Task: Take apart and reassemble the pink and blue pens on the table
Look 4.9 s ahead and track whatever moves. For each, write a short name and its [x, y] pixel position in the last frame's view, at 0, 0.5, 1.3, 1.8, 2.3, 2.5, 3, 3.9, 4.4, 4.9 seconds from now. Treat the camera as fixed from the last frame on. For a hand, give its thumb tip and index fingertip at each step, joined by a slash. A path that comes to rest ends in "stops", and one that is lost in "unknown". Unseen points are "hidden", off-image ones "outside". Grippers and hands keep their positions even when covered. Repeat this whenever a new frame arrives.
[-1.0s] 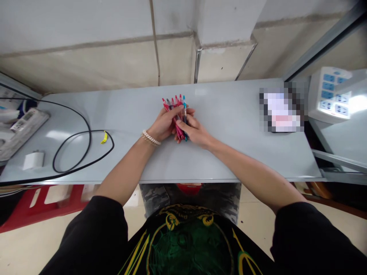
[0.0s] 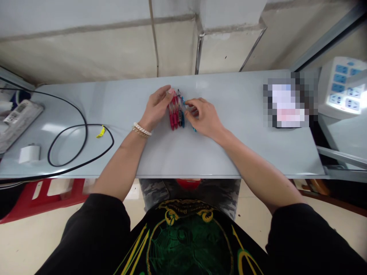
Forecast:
bunch of pink pens: [175, 111] [176, 112] [173, 112] [174, 111] [174, 111] [174, 111] [173, 112] [173, 112] [171, 118] [171, 118]
pink pen with blue grip: hidden [185, 115] [182, 113] [182, 111] [182, 110] [183, 110] [181, 110] [181, 111] [179, 112] [178, 120]
left hand: [174, 92]/[175, 88] [183, 108]/[181, 97] [172, 93]/[173, 93] [159, 83]/[172, 90] [168, 82]/[179, 83] [167, 82]/[180, 87] [160, 76]/[179, 88] [164, 81]/[179, 89] [156, 80]/[169, 89] [155, 80]/[160, 94]
right hand: [183, 110]/[182, 106] [180, 117]/[177, 114] [177, 126]/[175, 108] [182, 135]/[177, 102] [180, 132]/[177, 108] [180, 132]/[176, 108] [179, 134]/[176, 111] [179, 135]/[176, 110] [180, 126]/[180, 104] [191, 111]/[187, 104]

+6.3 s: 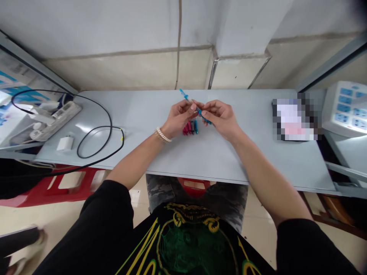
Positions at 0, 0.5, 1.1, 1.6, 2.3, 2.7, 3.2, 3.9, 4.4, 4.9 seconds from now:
blue pen: [195, 106] [190, 102] [186, 102] [189, 104] [185, 102] [195, 106] [201, 101] [190, 104] stops
left hand: [198, 106]/[198, 106] [195, 102]/[190, 99] [192, 99]/[184, 101] [192, 99]/[184, 101] [186, 94]/[181, 96] [176, 90]/[174, 93] [180, 93]/[178, 97] [188, 96]/[182, 96] [194, 101]/[187, 102] [193, 99]/[186, 101]
right hand: [198, 113]/[204, 111] [199, 114]/[202, 125] [198, 109]/[197, 112] [198, 109]/[201, 108] [197, 113]/[201, 112] [198, 109]/[201, 111] [204, 102]/[204, 112] [199, 111]/[201, 112] [200, 110]/[201, 106] [198, 111]/[200, 110]

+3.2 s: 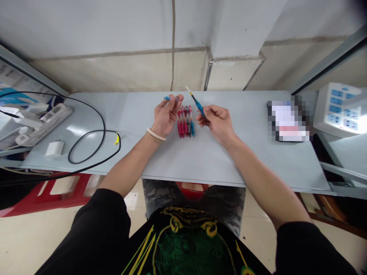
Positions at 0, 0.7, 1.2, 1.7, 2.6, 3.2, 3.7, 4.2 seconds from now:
blue pen: [197, 103] [185, 106] [187, 107] [186, 106] [175, 111] [170, 114] [167, 113] [177, 114]
left hand: [176, 95]/[174, 99] [183, 98]/[177, 98] [190, 103]/[182, 104] [188, 101]/[181, 103] [153, 87]/[165, 109] [153, 82]/[158, 111] [148, 95]/[158, 111] [164, 84]/[173, 112]
right hand: [200, 105]/[200, 115] [195, 113]/[197, 114] [196, 113]/[197, 108] [194, 114]/[196, 112] [188, 125]/[186, 123] [193, 116]/[192, 124] [187, 120]/[189, 128] [180, 128]/[186, 134]

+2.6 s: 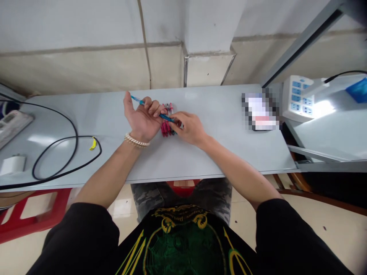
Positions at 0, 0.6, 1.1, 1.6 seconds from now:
blue pen: [153, 110] [147, 114] [145, 112] [155, 113]
left hand: [124, 85]/[141, 108] [122, 79]/[133, 111] [120, 94]/[133, 111] [134, 81]/[149, 111]
right hand: [169, 123]/[167, 121] [170, 114]/[171, 122] [165, 118]/[170, 126] [161, 127]/[168, 132]

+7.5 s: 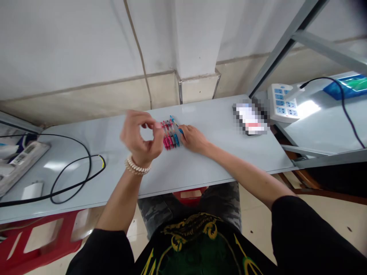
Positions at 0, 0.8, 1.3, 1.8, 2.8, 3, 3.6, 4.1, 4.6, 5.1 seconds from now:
blue pen: [178, 128] [139, 137] [136, 146] [136, 144] [134, 141] stops
pink pen with blue grip: [174, 134] [173, 132] [177, 132] [179, 132] [171, 121] [168, 124] [167, 124] [168, 125] [166, 124] [165, 124]
left hand: [161, 120]/[157, 120] [142, 134]/[145, 131] [135, 135]/[136, 130] [140, 129]/[139, 125] [177, 117]/[172, 120] [171, 120]/[168, 122] [170, 120]/[167, 122] [169, 120]/[166, 122] [169, 119]/[165, 122] [158, 114]/[157, 121]
right hand: [182, 134]/[177, 129] [172, 138]/[170, 138] [177, 138]/[174, 139] [180, 139]/[179, 140] [179, 126]/[178, 133] [176, 129]/[172, 125] [175, 129]/[175, 127] [174, 132]/[176, 128] [176, 127]/[176, 129] [181, 124]/[182, 127]

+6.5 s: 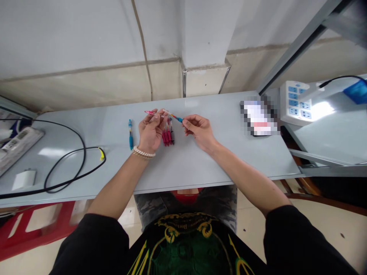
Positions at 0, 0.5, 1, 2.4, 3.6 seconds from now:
pink pen with blue grip: [167, 115] [163, 117] [169, 120] [167, 118] [156, 133]
left hand: [161, 111]/[157, 111] [159, 109]/[154, 114] [173, 118]/[167, 117] [171, 114]/[163, 115] [136, 112]/[144, 128]
right hand: [182, 119]/[184, 121] [178, 124]/[182, 125] [179, 122]/[182, 124] [177, 123]/[181, 128] [178, 123]/[183, 133]

